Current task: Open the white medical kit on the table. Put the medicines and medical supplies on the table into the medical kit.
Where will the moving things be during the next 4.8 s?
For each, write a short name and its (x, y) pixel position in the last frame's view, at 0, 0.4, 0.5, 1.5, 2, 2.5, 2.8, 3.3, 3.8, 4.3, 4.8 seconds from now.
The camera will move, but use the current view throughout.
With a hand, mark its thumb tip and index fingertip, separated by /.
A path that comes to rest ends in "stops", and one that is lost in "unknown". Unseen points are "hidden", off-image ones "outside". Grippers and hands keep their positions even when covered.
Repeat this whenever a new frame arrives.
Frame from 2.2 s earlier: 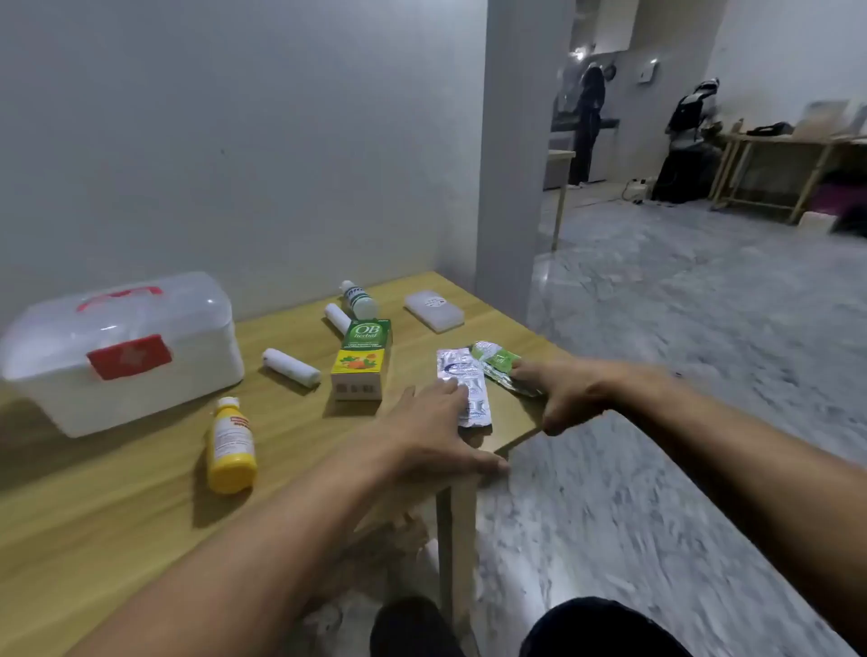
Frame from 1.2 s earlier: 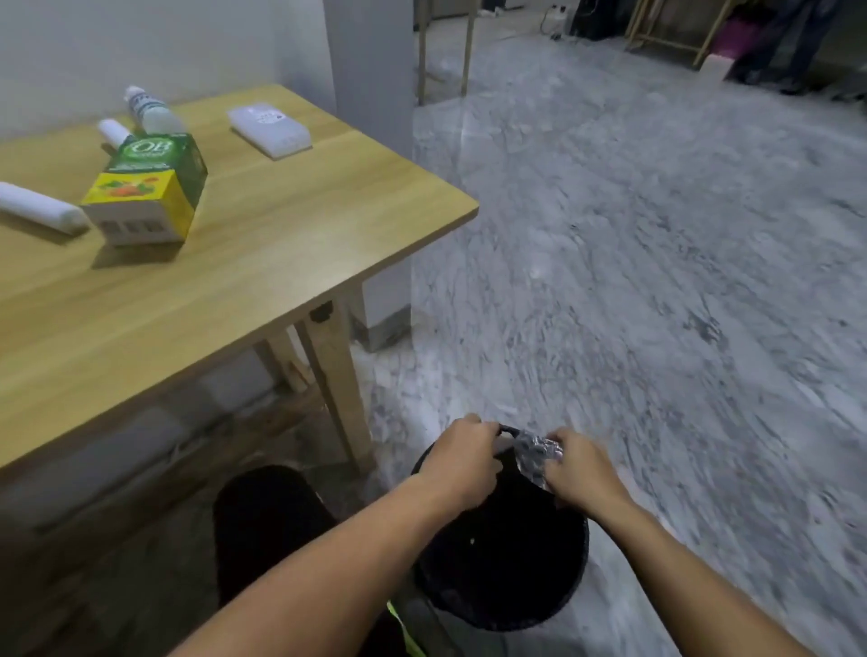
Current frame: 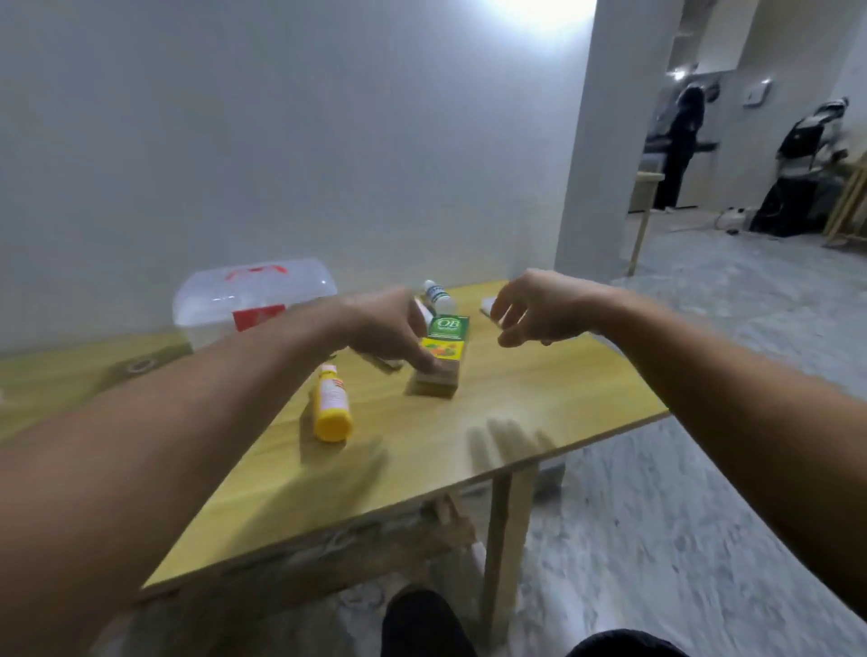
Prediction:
white medical kit with red latch: (255, 298) (255, 298) (266, 319) (265, 319) (256, 327) (270, 324) (270, 324) (262, 316) stops
green and yellow medicine box: (442, 352) (442, 352) (442, 352) (442, 352) (442, 352) (442, 352) (442, 352) (442, 352) (433, 340) (305, 265) (291, 297)
left hand: (444, 370)/(429, 344) (241, 312)/(234, 276) (219, 302)/(215, 270) (229, 282)/(206, 271) (131, 262)/(197, 281) (257, 312)/(191, 286) (260, 314)/(190, 287) (264, 305)/(200, 283) (281, 323)/(269, 298) (276, 317)/(275, 298) (267, 316)/(262, 300)
right hand: (499, 342)/(489, 322) (316, 311)/(311, 295) (294, 316)/(283, 296) (281, 323)/(268, 297) (252, 242)/(259, 241) (269, 220)/(255, 183) (281, 238)/(274, 192) (390, 318)/(402, 314) (406, 340)/(433, 313) (325, 260)/(333, 250) (300, 310)/(304, 287)

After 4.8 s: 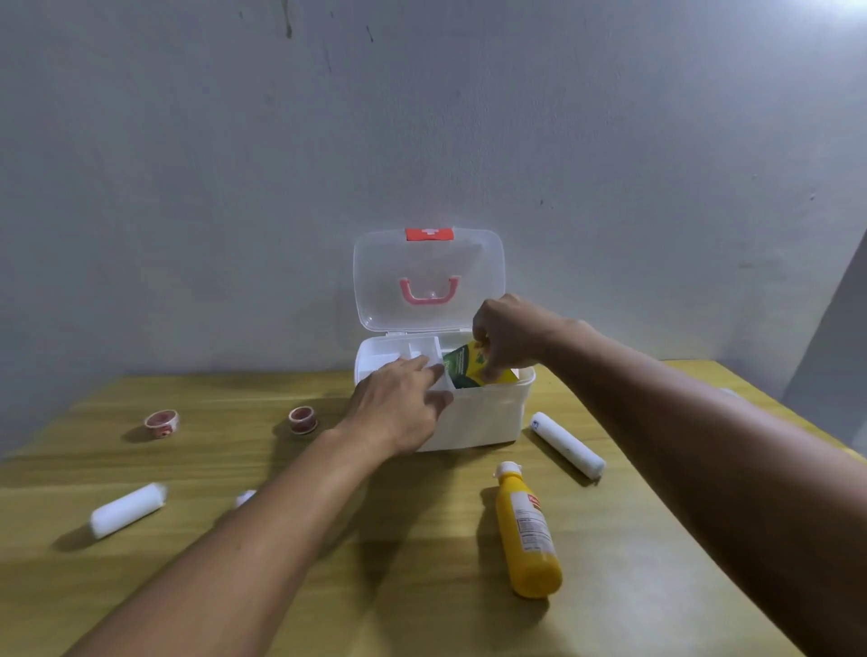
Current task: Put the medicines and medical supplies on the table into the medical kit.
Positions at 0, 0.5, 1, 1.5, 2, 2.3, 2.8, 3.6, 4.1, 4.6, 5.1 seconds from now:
green and yellow medicine box: (475, 366) (463, 376) (474, 378) (487, 380) (487, 380) (487, 380) (487, 380) (487, 380) (487, 380) hidden hidden
flat translucent plastic case: (747, 420) (747, 420) (738, 415) (730, 410) (559, 326) (478, 351) (459, 367) hidden hidden hidden hidden
yellow bottle with white cap: (527, 532) (527, 532) (527, 532) (527, 532) (527, 532) (527, 532) (527, 532) (527, 532) (531, 369) (465, 371) (460, 372)
left hand: (450, 388)/(440, 363) (451, 386)/(442, 376) (534, 388)/(513, 373) (570, 397)/(555, 374) (470, 357)/(458, 365) (414, 363)/(382, 361) (424, 364)/(384, 354) (479, 369)/(464, 357) (444, 367)/(418, 367) (466, 393)/(423, 367) (484, 374)/(442, 324)
right hand: (481, 381)/(485, 351) (471, 379)/(478, 364) (605, 350)/(608, 346) (739, 433)/(758, 424) (601, 343)/(586, 315) (504, 340)/(494, 321) (461, 384)/(466, 356) (508, 455)/(537, 471) (527, 332)/(539, 328) (454, 369)/(463, 354) (532, 320)/(537, 322)

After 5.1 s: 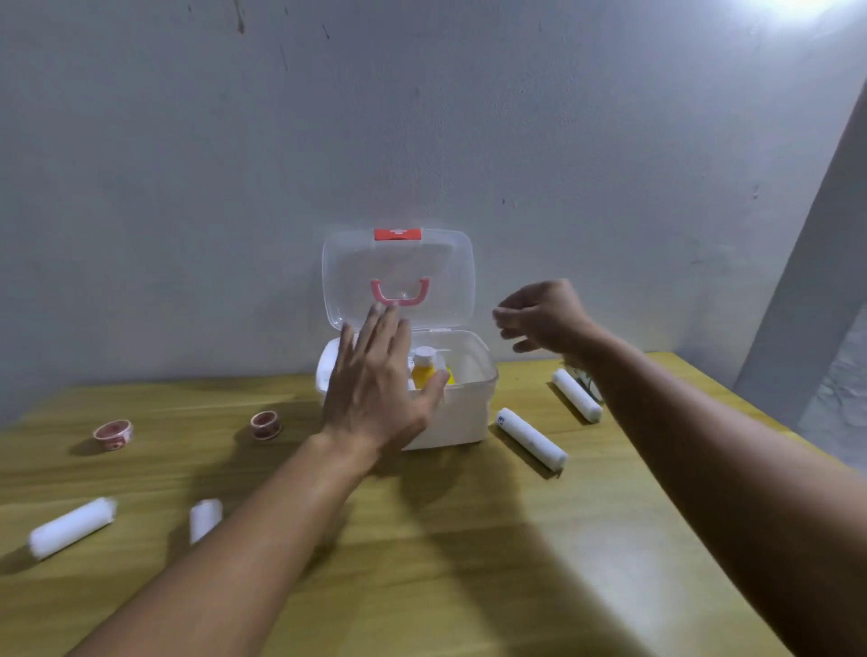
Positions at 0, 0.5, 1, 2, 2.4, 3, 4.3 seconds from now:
white bottle with green label: (585, 378) (589, 366) (580, 330) (466, 359) (467, 363) (467, 363) hidden
white gauze roll: (576, 394) (576, 394) (576, 394) (576, 394) (542, 404) (564, 447) hidden
left hand: (445, 372)/(405, 323) (495, 403)/(502, 383) (485, 357)/(481, 308) (399, 361)/(379, 364) (398, 361)/(381, 361) (395, 362)/(375, 367) (358, 352)/(354, 325)
right hand: (494, 317)/(499, 319) (588, 370)/(586, 376) (565, 333)/(581, 328) (456, 375)/(451, 340) (522, 375)/(518, 379) (503, 427)/(498, 411) (435, 360)/(437, 327)

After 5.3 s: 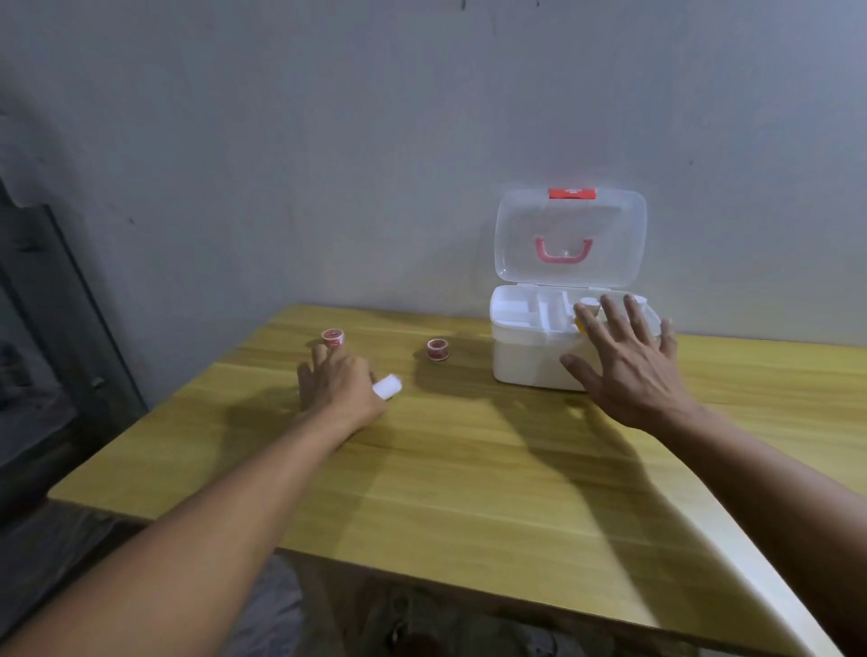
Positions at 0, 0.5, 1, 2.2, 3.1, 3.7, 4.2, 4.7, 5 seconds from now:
short white gauze roll: (383, 389) (449, 328) (549, 281) (514, 320) (514, 320) (514, 320) (514, 320) (514, 320) hidden
red and white tape roll: (332, 337) (332, 337) (332, 337) (332, 337) (383, 345) hidden hidden (516, 305) hidden
red and white tape roll: (438, 348) (438, 348) (438, 348) (438, 348) (438, 348) (447, 348) (527, 275) (534, 301) (533, 301)
left hand: (390, 391)/(374, 387) (450, 341)/(454, 334) (551, 287)/(536, 302) (480, 291)/(480, 309) (396, 358)/(387, 330) (455, 346)/(452, 349) (532, 281)/(532, 274) (510, 294)/(532, 268) (538, 301)/(539, 284)
right hand: (566, 352)/(580, 306) (566, 355)/(581, 307) (570, 357)/(586, 305) (542, 366)/(550, 315) (524, 358)/(524, 319) (591, 341)/(617, 291) (590, 355)/(623, 308) stops

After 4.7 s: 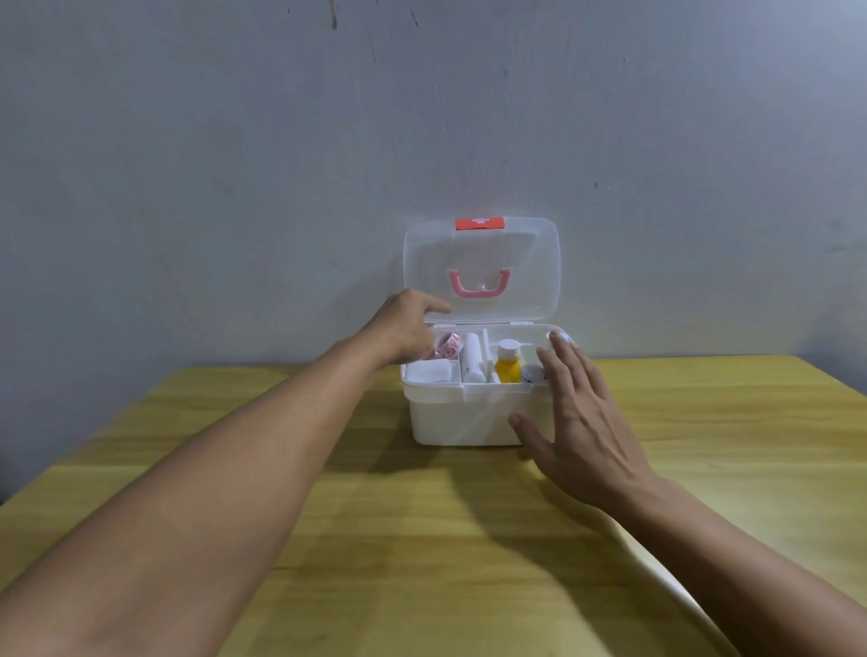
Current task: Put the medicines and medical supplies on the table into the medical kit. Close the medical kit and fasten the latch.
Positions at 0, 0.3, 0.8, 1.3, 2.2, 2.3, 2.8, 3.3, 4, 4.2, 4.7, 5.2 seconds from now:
left hand: (422, 341)/(445, 307) (454, 345)/(454, 325) (429, 347)/(453, 333) (439, 349)/(430, 358) (458, 336)/(436, 332) (462, 338)/(431, 322) (461, 342)/(431, 326) (389, 290)/(384, 282) (486, 411)/(458, 318) (488, 408)/(456, 319) (475, 415)/(456, 317) (453, 398)/(452, 304)
right hand: (515, 413)/(544, 351) (514, 412)/(542, 351) (512, 413)/(541, 355) (512, 416)/(538, 360) (514, 349)/(531, 301) (505, 306)/(520, 265) (495, 232)/(490, 205) (498, 328)/(497, 328) (509, 409)/(528, 317) (504, 402)/(527, 317) (522, 413)/(525, 319) (527, 389)/(521, 311)

